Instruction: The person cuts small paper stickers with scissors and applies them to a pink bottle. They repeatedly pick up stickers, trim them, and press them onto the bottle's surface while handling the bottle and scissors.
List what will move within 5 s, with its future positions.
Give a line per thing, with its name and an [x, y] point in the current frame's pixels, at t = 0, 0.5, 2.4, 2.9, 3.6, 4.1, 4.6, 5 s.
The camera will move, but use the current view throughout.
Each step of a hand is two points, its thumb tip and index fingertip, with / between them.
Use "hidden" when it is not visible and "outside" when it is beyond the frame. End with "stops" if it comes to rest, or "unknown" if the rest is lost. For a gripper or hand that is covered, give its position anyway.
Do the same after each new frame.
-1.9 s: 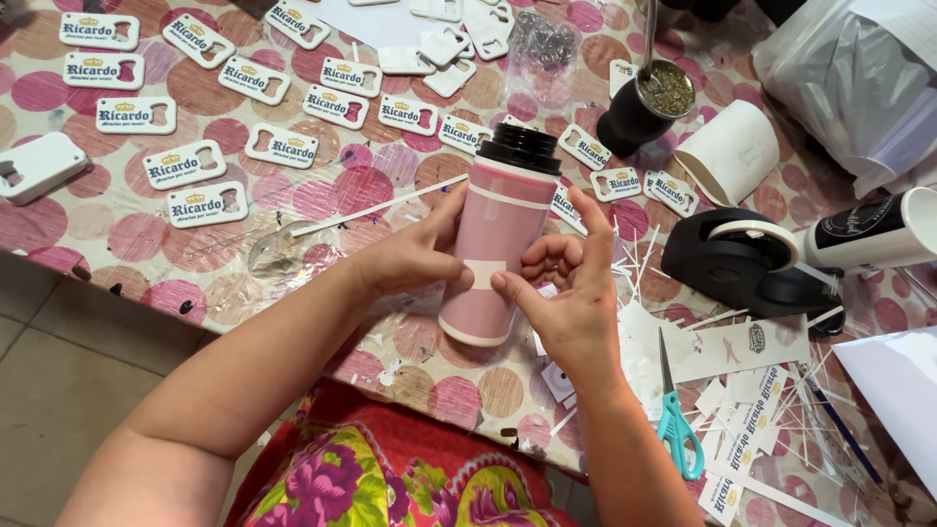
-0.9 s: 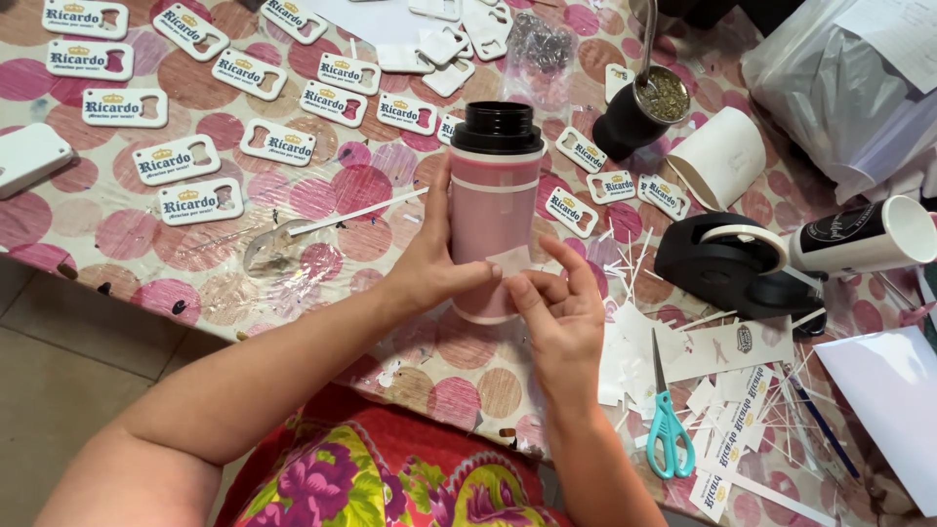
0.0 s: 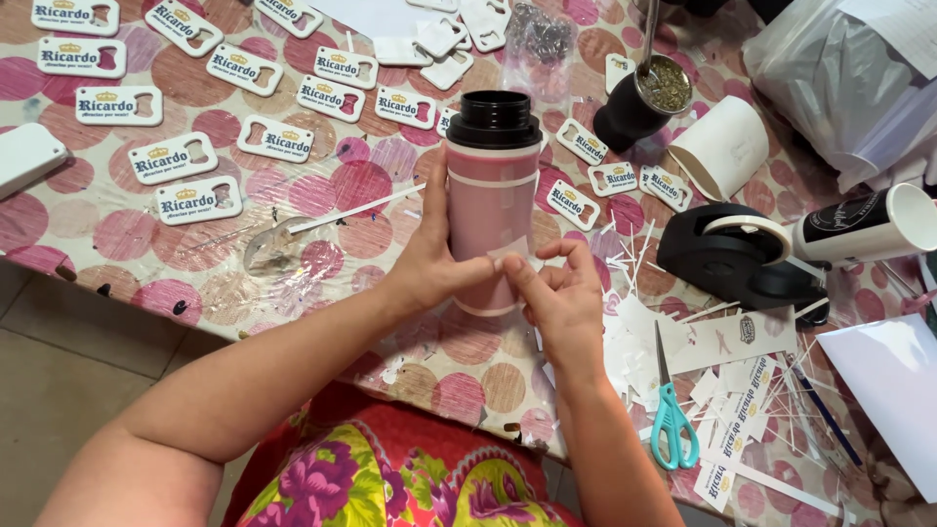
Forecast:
pink bottle with black neck: [490, 205] [493, 205] [474, 218] [456, 209] [430, 221] [446, 233] [458, 238] [460, 242]
cherry paper sticker: [508, 256] [501, 257] hidden [483, 276] [432, 288] [455, 306] [465, 314] [465, 318]
left hand: [498, 268]/[441, 146] [493, 262]/[446, 141] [462, 205]/[486, 184] [430, 179]/[464, 192] [399, 174]/[461, 190] [408, 180]/[469, 189] [428, 200]/[478, 196] [434, 202]/[480, 201]
right hand: [512, 260]/[538, 255] [507, 230]/[552, 217] [479, 335]/[524, 289] unknown

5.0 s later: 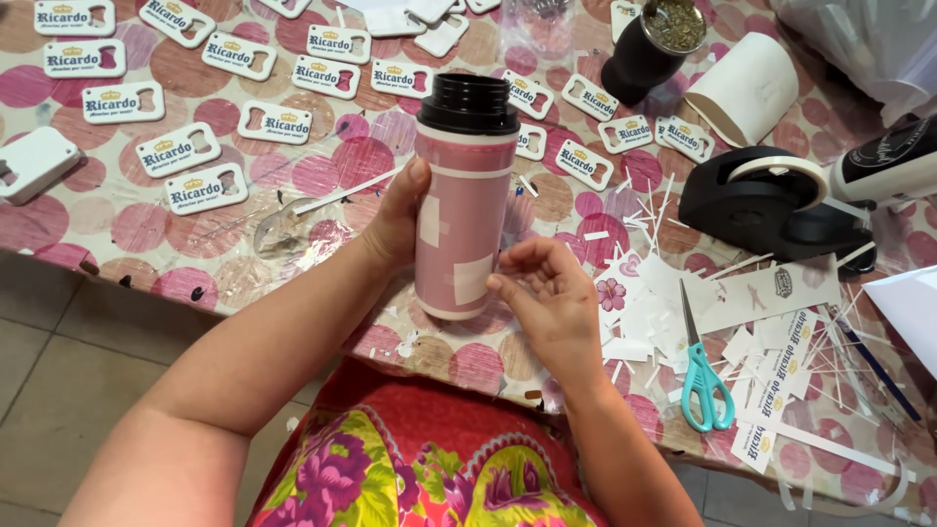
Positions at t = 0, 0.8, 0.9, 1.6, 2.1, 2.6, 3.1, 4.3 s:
cherry paper sticker: [473, 280] [478, 272] [478, 271] [489, 278] [459, 320] [451, 350] [522, 306] [478, 262]
left hand: [430, 159]/[479, 156] [437, 152]/[480, 147] [436, 151]/[478, 143] [441, 158]/[458, 126] [438, 161]/[457, 128] [419, 142]/[481, 157] [417, 136]/[473, 142] [436, 138]/[462, 107]
right hand: [486, 279]/[509, 259] [505, 263]/[516, 277] [508, 264]/[520, 274] [506, 273]/[512, 254] [458, 348]/[466, 338] [464, 374]/[458, 361] [530, 321]/[538, 309] [492, 253]/[500, 242]

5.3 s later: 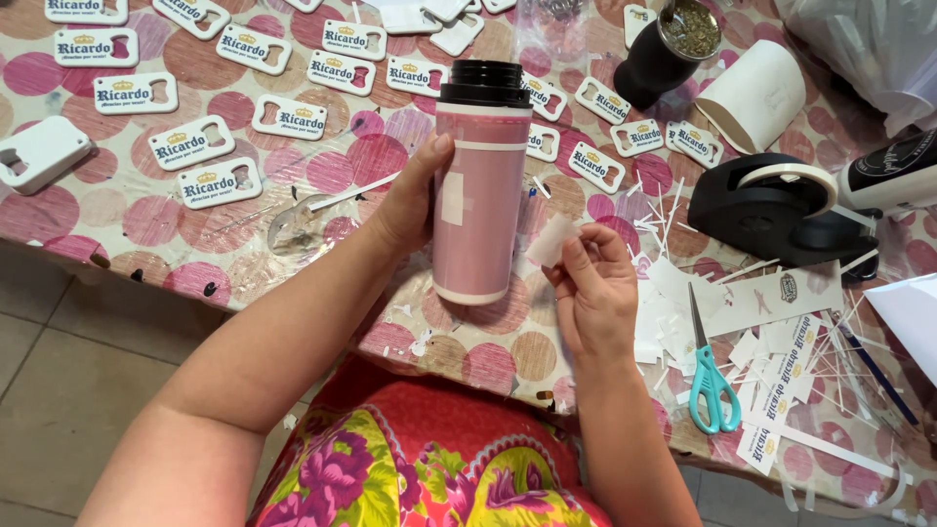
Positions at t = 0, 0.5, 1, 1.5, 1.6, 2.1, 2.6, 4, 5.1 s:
pink bottle with black neck: [480, 186] [481, 184] [492, 181] [493, 175] [494, 174] [474, 168] [466, 171] [510, 171] [538, 182]
cherry paper sticker: [552, 242] [522, 266] [590, 344] [595, 331] [584, 322] [506, 276] [472, 258] [678, 217] [694, 209]
pink flower paper sticker: [620, 294] [620, 294] [620, 294] [620, 294] [620, 294] [620, 294] [620, 294] [620, 294] [604, 273]
left hand: [457, 141]/[481, 111] [449, 141]/[488, 136] [450, 151]/[489, 148] [460, 147]/[493, 131] [472, 155]/[489, 119] [491, 171]/[477, 115] [491, 165]/[474, 110] [503, 138]/[495, 130] [608, 284]/[627, 239]
right hand: [575, 240]/[579, 234] [539, 267]/[547, 255] [581, 371]/[584, 364] [602, 346]/[609, 334] [595, 338]/[601, 324] [537, 286]/[544, 268] [514, 267]/[523, 250] [690, 234]/[699, 220] [605, 284]/[600, 243]

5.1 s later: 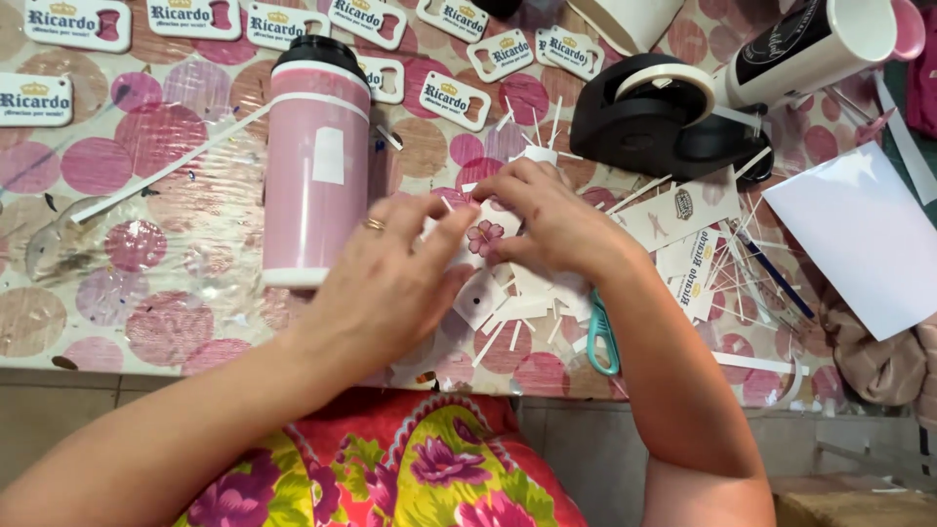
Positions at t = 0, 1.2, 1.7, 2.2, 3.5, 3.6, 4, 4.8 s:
turquoise-handled scissors: [600, 325] [635, 307] [543, 343] [546, 338] [631, 316] [625, 314] [625, 315] [615, 355]
pink flower paper sticker: [485, 237] [502, 250] [511, 266] [514, 268] hidden hidden hidden hidden
pink heart paper sticker: hidden [552, 234] [565, 254] [567, 258] hidden hidden hidden [567, 244]
left hand: [464, 265]/[473, 209] [506, 264]/[510, 243] [510, 285]/[517, 257] [517, 287]/[520, 260] [466, 225]/[488, 198] [481, 213]/[501, 186] [512, 186]/[524, 184] [560, 278]/[552, 278]
right hand: [481, 253]/[473, 203] [626, 361]/[633, 351] [541, 392]/[523, 400] [540, 386]/[530, 395] [603, 363]/[613, 356] [604, 361]/[619, 354] [609, 360]/[625, 350] [612, 410]/[576, 383]

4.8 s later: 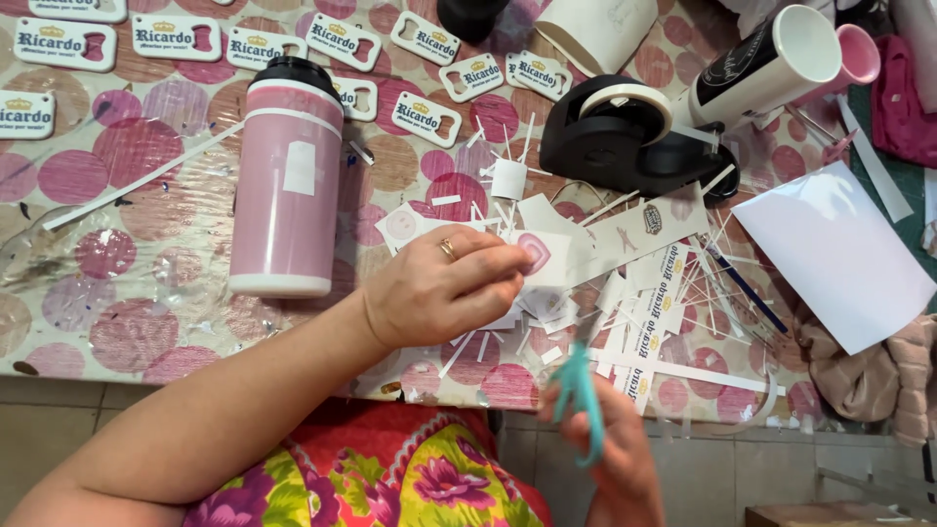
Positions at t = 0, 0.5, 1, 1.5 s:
turquoise-handled scissors: [580, 363] [551, 350] [547, 350] [657, 333]
pink heart paper sticker: [533, 255] [539, 272] [537, 275] [551, 327]
left hand: [519, 284]/[512, 285] [527, 303]/[502, 313] [522, 307]/[507, 312] [522, 358]/[549, 341]
right hand: [579, 419]/[548, 394] [550, 406]/[520, 406] [538, 400]/[521, 410] [561, 344]/[603, 311]

